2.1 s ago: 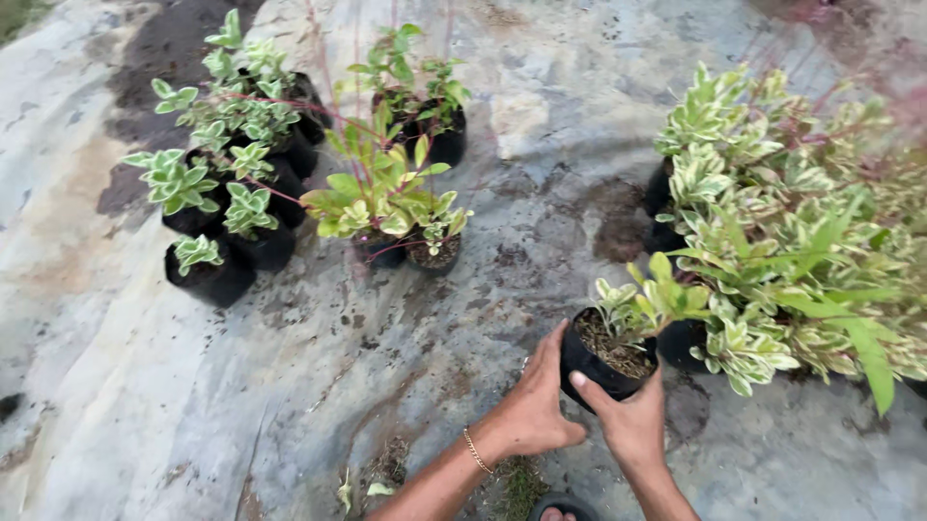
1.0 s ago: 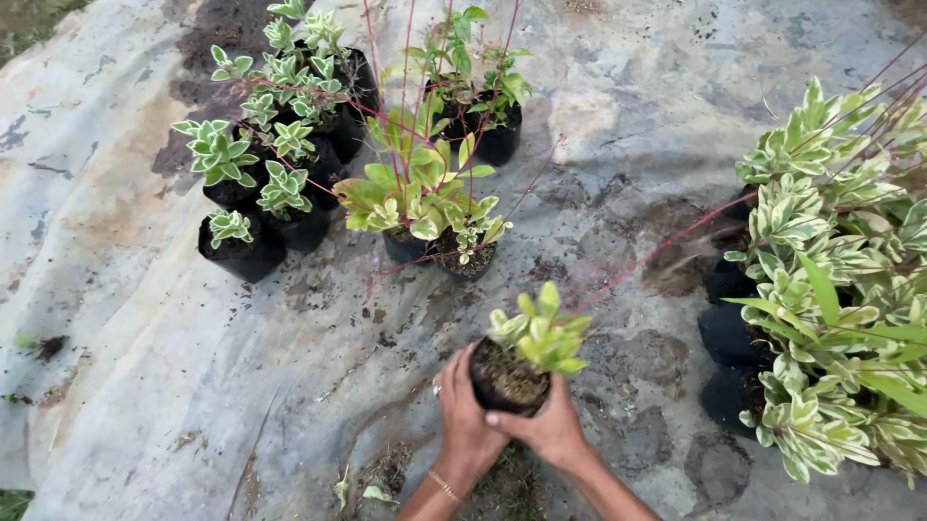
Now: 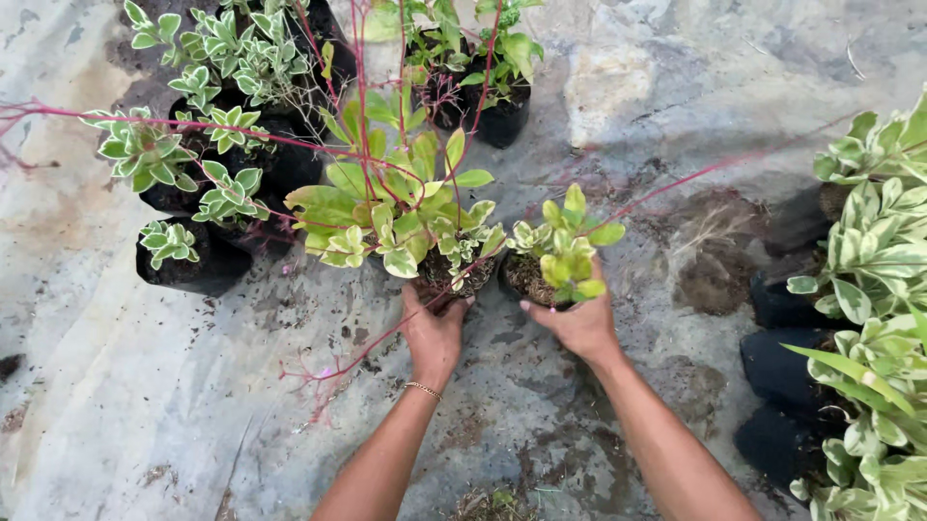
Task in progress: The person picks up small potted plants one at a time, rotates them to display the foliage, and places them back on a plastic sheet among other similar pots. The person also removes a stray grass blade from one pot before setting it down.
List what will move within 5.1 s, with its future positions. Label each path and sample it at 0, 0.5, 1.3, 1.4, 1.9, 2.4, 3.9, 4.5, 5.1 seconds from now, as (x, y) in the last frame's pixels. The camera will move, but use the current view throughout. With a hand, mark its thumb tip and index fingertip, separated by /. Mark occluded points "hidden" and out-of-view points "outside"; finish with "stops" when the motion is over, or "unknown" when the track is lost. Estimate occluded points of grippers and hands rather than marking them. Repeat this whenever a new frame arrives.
yellow-green plant in black bag pot: (547, 269) (533, 281) (537, 277) (537, 277) (537, 277) (536, 276) (613, 377) (611, 378) (576, 369)
small sparse variegated plant in black bag pot: (452, 268) (455, 263) (460, 256) (460, 256) (460, 256) (460, 256) (331, 375) (353, 299) (355, 295)
left hand: (465, 297)/(431, 283) (472, 296)/(436, 283) (595, 473)/(583, 409) (609, 514)/(599, 458) (381, 449)/(401, 405) (386, 293)/(345, 256) (303, 403)/(311, 382) (340, 327)/(334, 314) (309, 356)/(326, 347)
right hand: (522, 303)/(554, 251) (519, 318)/(587, 247) (667, 476)/(682, 454) (685, 487)/(696, 470) (618, 449)/(638, 407) (519, 328)/(549, 262) (569, 396)/(622, 358) (566, 401)/(614, 363) (540, 403)/(577, 368)

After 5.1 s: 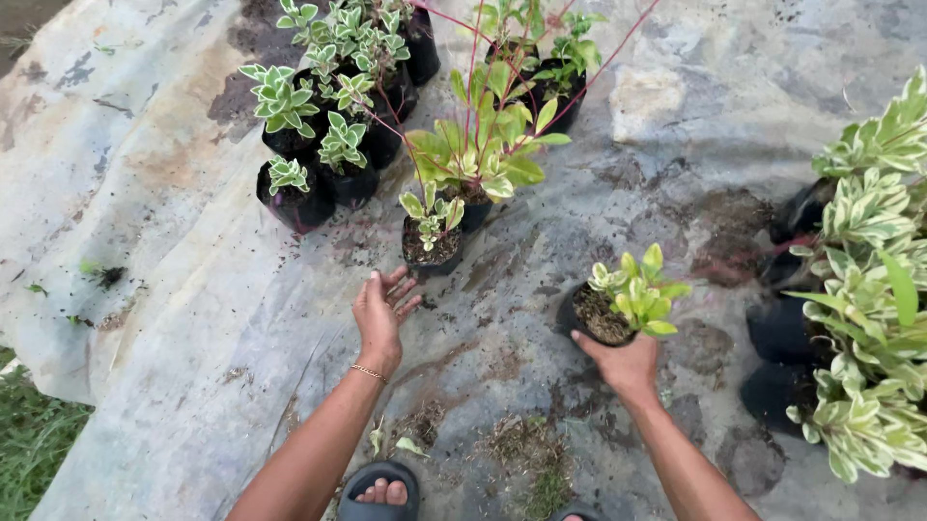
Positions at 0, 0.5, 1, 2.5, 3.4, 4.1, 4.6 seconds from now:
yellow-green plant in black bag pot: (610, 307) (405, 319) (400, 293) (409, 292) stops
bushy variegated plant in black bag pot: (811, 408) (811, 408) (811, 408) (811, 408) (811, 408) (800, 407) (774, 414)
left hand: (380, 281)/(393, 278) (371, 359)/(365, 323) (388, 327)/(377, 270) (409, 181)/(442, 184) (471, 335)/(477, 300) (709, 398)/(737, 349) (750, 450)/(756, 372)
right hand: (574, 339)/(607, 316) (389, 351)/(429, 297) (396, 330)/(435, 282) (492, 191)/(471, 186) (644, 459)/(659, 425) (803, 432)/(831, 429) (738, 450)/(763, 427)

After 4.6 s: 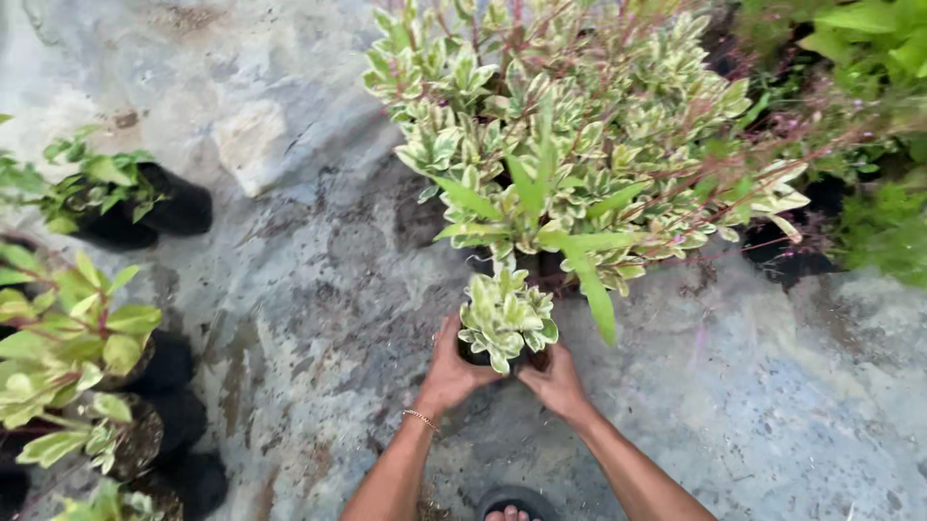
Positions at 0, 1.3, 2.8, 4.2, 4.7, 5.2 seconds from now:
bushy variegated plant in black bag pot: (505, 326) (348, 373) (177, 362) (188, 334) stops
long green grass blades: (536, 217) (536, 217) (536, 217) (536, 217) (536, 217) (512, 217)
left hand: (508, 371)/(471, 307) (352, 456)/(258, 418) (43, 509)/(65, 477) (95, 493)/(59, 470) outside/(115, 516) outside
right hand: (517, 366)/(520, 332) (342, 427)/(371, 339) (176, 396)/(188, 346) (346, 362)/(349, 335) (467, 288)/(485, 265) (469, 278)/(481, 281)

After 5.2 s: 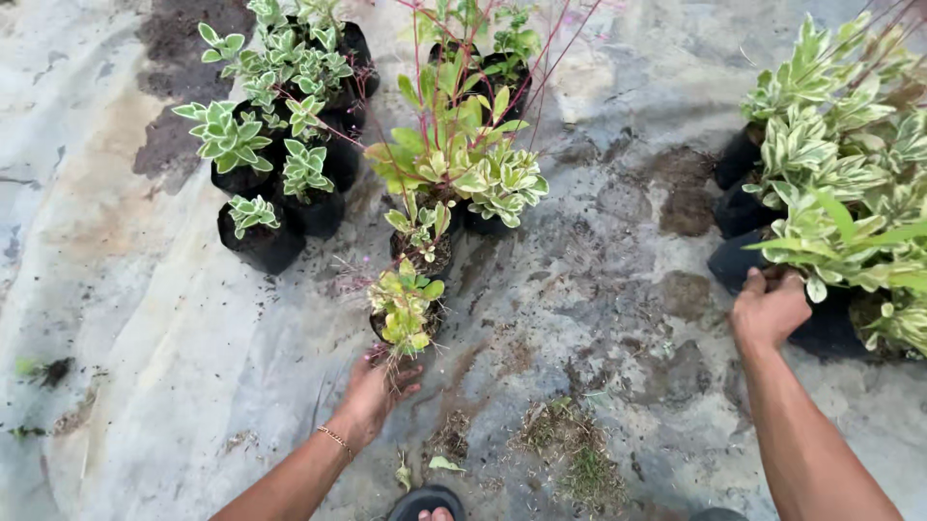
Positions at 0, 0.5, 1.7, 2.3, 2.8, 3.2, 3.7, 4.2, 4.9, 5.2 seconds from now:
long-leaved variegated plant in black bag pot: (775, 258) (609, 297) (713, 236) (670, 250) (636, 285) (634, 296) (708, 228) (676, 246) (656, 243) (629, 238)
long green grass blades: (843, 239) (677, 206) (818, 62) (744, 99) (668, 137) (671, 136) (822, 44) (772, 93) (805, 164) (845, 365)
left hand: (397, 354)/(400, 347) (539, 383)/(527, 334) (805, 316)/(705, 215) (719, 325)/(636, 229) (688, 348)/(662, 273) (655, 354)/(660, 286) (731, 275)/(677, 224) (795, 324)/(675, 226) (751, 309)/(613, 228) (717, 303)/(587, 225)
right hand: (752, 272)/(762, 280) (640, 329)/(641, 318) (792, 276)/(773, 266) (807, 275)/(787, 273) (741, 338)/(731, 302) (725, 364)/(716, 267) (721, 317)/(818, 239) (773, 307)/(777, 270) (757, 296)/(761, 278) (787, 383)/(792, 336)

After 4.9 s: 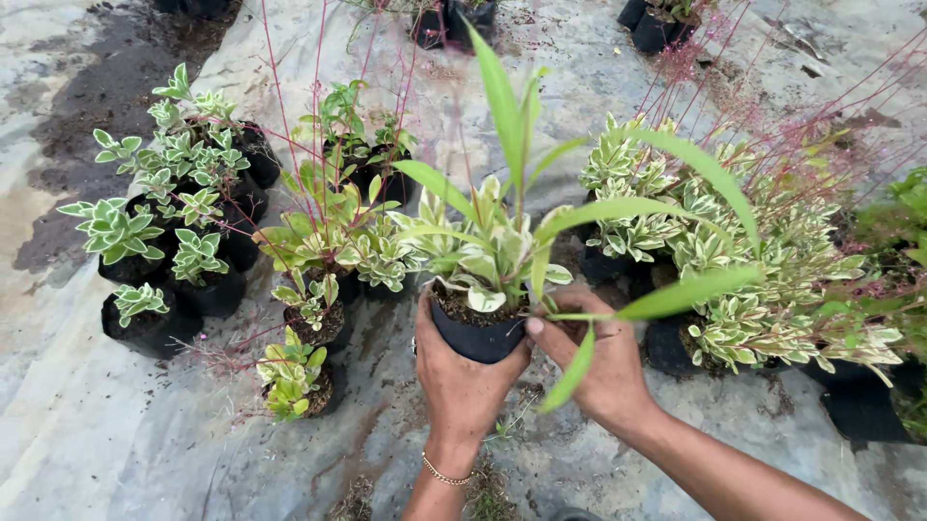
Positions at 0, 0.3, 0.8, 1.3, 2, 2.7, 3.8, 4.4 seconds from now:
long-leaved variegated plant in black bag pot: (481, 297) (461, 295) (456, 307) (473, 312) (478, 299) (484, 299) (489, 307) (471, 299)
long green grass blades: (558, 232) (596, 372) (570, 405) (596, 390) (568, 245) (574, 226) (545, 243) (604, 316)
left hand: (527, 337)/(425, 286) (508, 337)/(409, 286) (513, 341)/(421, 294) (524, 345)/(440, 291) (518, 332)/(419, 290) (526, 341)/(431, 291) (532, 342)/(454, 310) (519, 336)/(438, 308)
right hand: (533, 328)/(538, 314) (538, 387)/(539, 351) (647, 303)/(553, 326) (528, 336)/(523, 319) (530, 327)/(536, 310) (518, 322)/(510, 298) (509, 322)/(506, 307) (513, 326)/(512, 315)

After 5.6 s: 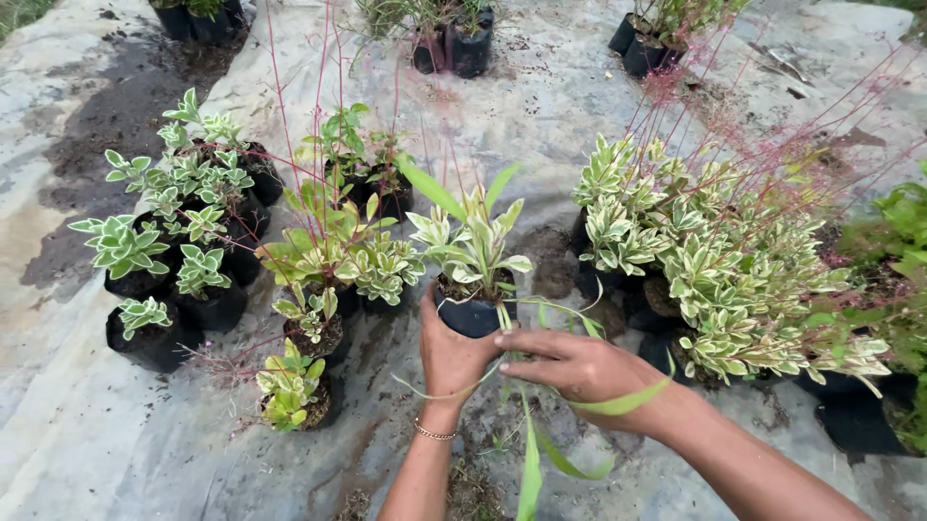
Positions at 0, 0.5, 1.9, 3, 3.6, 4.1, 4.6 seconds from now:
long-leaved variegated plant in black bag pot: (472, 284) (471, 288) (460, 293) (505, 289) (514, 298) (520, 295) (530, 309)
long green grass blades: (550, 412) (543, 414) (596, 410) (620, 417) (647, 378) (638, 397) (645, 421)
left hand: (510, 324)/(439, 278) (507, 315)/(428, 284) (496, 333)/(412, 289) (532, 329)/(456, 282) (540, 337)/(467, 290) (545, 332)/(475, 285) (555, 356)/(492, 287)
right hand: (559, 382)/(505, 366) (515, 322)/(518, 292) (580, 370)/(511, 327) (545, 325)/(539, 300) (555, 338)/(550, 316) (548, 319)/(554, 314) (552, 339)/(546, 318)

